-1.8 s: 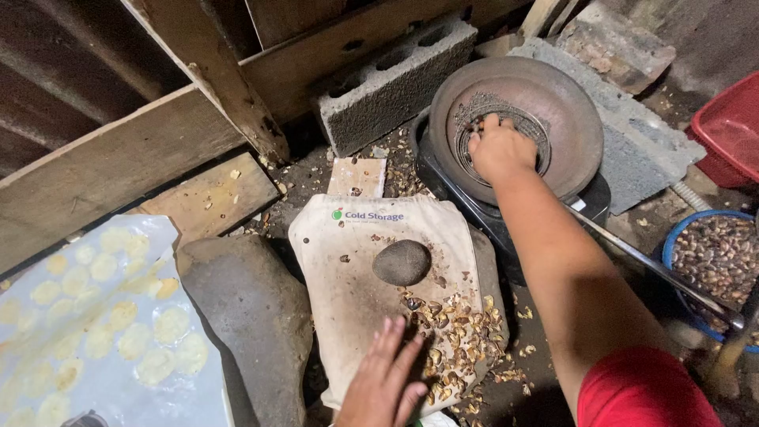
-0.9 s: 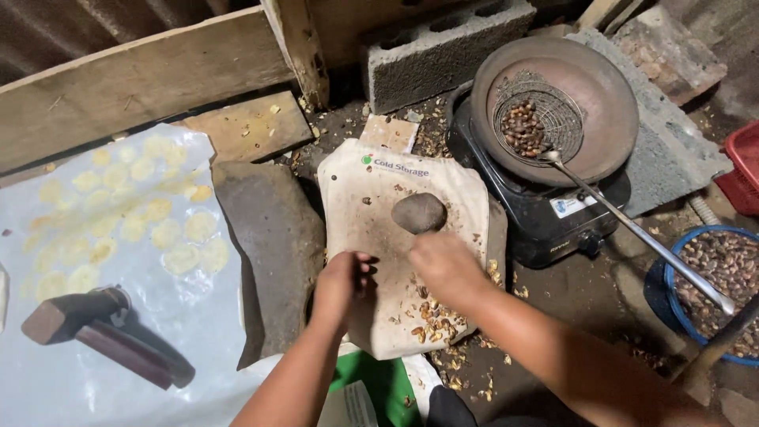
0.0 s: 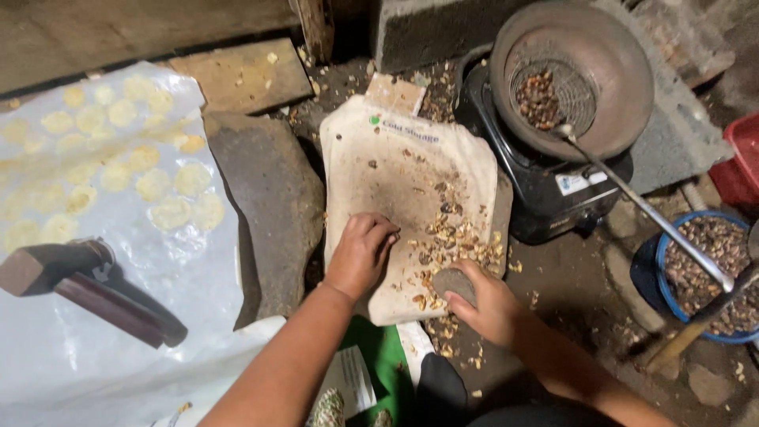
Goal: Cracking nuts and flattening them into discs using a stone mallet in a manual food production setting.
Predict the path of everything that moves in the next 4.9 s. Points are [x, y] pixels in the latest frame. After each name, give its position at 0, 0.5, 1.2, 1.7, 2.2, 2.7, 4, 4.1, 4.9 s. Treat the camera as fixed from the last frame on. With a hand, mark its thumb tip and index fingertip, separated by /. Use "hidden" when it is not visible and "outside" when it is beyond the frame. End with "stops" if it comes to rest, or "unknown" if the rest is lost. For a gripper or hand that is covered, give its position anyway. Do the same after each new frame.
round grey stone: [454, 286] [440, 218] [429, 234] [430, 235] [426, 216] [412, 214] [413, 216] [413, 216] [388, 227]
handful of roasted brown nuts: [383, 236] [392, 232] [402, 230] [386, 234] hidden hidden [377, 228] stops
left hand: [396, 240]/[396, 233] [394, 238]/[393, 225] [406, 233]/[396, 227] [388, 240]/[389, 219] [386, 229]/[383, 218] [380, 236]/[381, 215] [377, 234]/[373, 221] [377, 235]/[373, 222] [376, 240]/[368, 214]
right hand: [444, 299]/[446, 269] [432, 232]/[437, 197] [426, 243]/[434, 214] [427, 244]/[430, 218] [415, 226]/[423, 196] [412, 230]/[412, 193] [409, 228]/[417, 201] [410, 228]/[417, 200] [387, 249]/[387, 216]

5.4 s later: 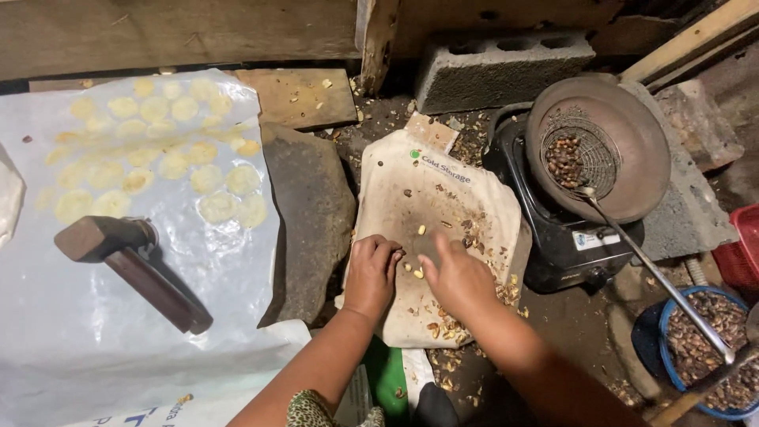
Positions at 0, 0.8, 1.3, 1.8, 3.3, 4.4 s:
round grey stone: [432, 249] [420, 242] [411, 239] [406, 237] [429, 256] [471, 232]
left hand: [401, 256]/[399, 251] [391, 251]/[388, 244] [380, 256]/[387, 248] [387, 252]/[379, 223] [420, 288]/[389, 232] [388, 280]/[397, 273]
right hand: [422, 260]/[432, 235] [413, 260]/[418, 236] [410, 254]/[414, 224] [403, 251]/[409, 222] [423, 265]/[420, 243] [418, 282]/[423, 278]

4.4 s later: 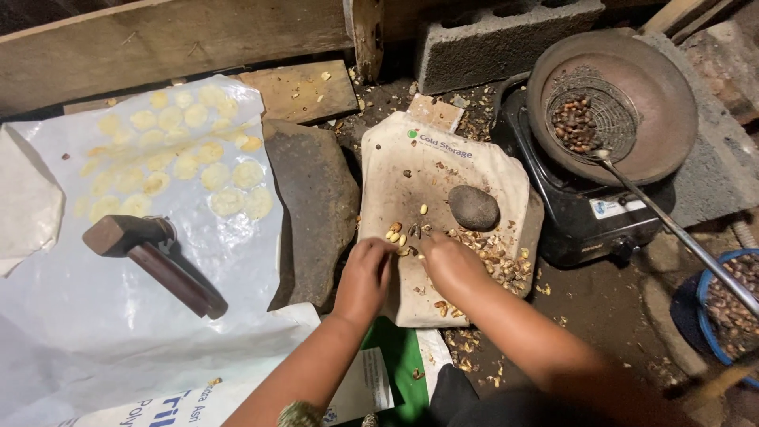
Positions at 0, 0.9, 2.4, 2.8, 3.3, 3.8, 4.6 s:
brown square-headed mallet: [145, 254] [145, 254] [145, 254] [145, 254] [134, 231] [89, 141] [147, 175]
handful of pale yellow nut kernels: [396, 238] hidden [365, 269] [181, 209] hidden hidden hidden
left hand: [391, 259]/[399, 252] [391, 242]/[386, 237] [357, 252]/[375, 243] [203, 179]/[223, 160] [92, 247]/[111, 256] [185, 198]/[176, 193] [164, 210]/[161, 206]
right hand: [424, 261]/[429, 257] [412, 237]/[408, 234] [411, 246]/[418, 241] [324, 222]/[310, 200] [127, 253]/[166, 232] [86, 171]/[110, 164] [138, 197]/[181, 193]

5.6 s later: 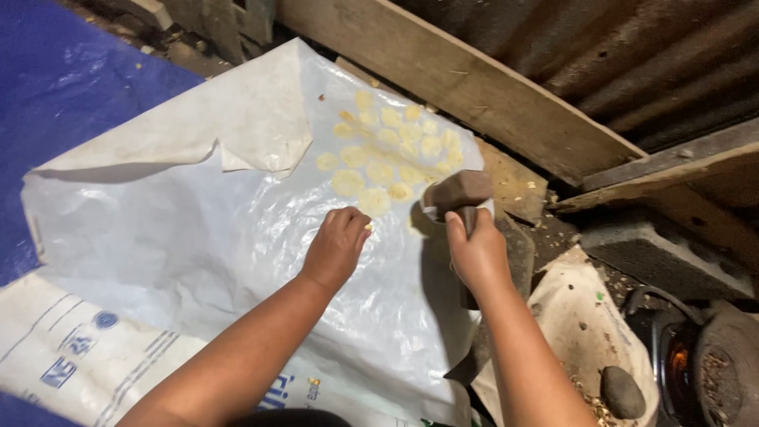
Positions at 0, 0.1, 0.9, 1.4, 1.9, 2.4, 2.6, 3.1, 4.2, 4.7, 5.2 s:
brown square-headed mallet: [463, 208] [442, 222] [464, 216] [412, 235] [399, 236] [406, 236] [414, 210] [462, 184] [369, 243] [376, 239] [363, 209]
handful of pale yellow nut kernels: [369, 225] [367, 227] [365, 229] [364, 230] [351, 232] [336, 234] [330, 235] hidden hidden hidden hidden
left hand: [370, 232]/[367, 222] [369, 232]/[366, 225] [378, 237]/[377, 222] [363, 234]/[361, 230] [352, 231]/[350, 229] [343, 234]/[341, 226] [339, 239]/[334, 226] [348, 232]/[353, 227] [323, 229]/[331, 210] [326, 241]/[320, 222] [306, 239]/[312, 236]
right hand: [448, 217]/[464, 227] [431, 234]/[445, 241] [438, 235]/[441, 241] [406, 248]/[421, 254] [395, 252]/[415, 247] [394, 253]/[415, 256] [401, 226]/[422, 234] [432, 221]/[440, 229] [361, 261]/[383, 264] [366, 260]/[391, 253] [355, 221]/[380, 222]

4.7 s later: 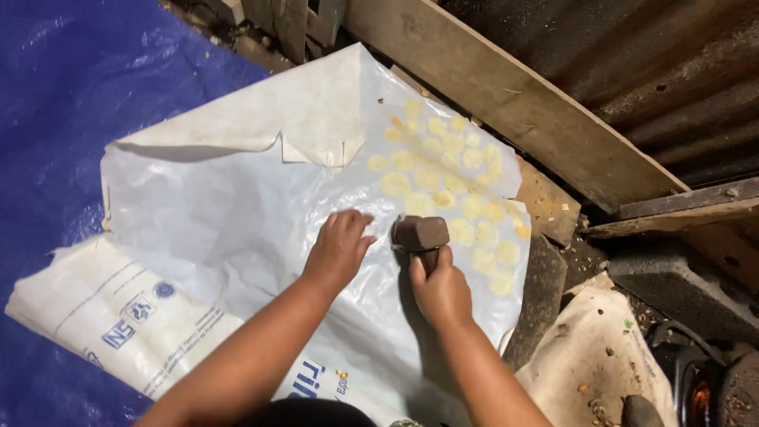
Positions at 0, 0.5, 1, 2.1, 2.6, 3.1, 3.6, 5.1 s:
brown square-headed mallet: [423, 242] [413, 212] [449, 172] [409, 200] [462, 309] [476, 324] [476, 324] [475, 294]
left hand: [375, 238]/[371, 220] [358, 234]/[362, 232] [376, 214]/[380, 177] [362, 219]/[363, 199] [381, 228]/[363, 186] [393, 231]/[377, 186] [449, 422]/[456, 396] [392, 255]/[398, 254]
right hand: [414, 262]/[436, 257] [406, 223]/[427, 226] [430, 191]/[448, 199] [400, 219]/[422, 219] [456, 326]/[469, 333] [563, 412]/[566, 391] outside [463, 302]/[476, 306]

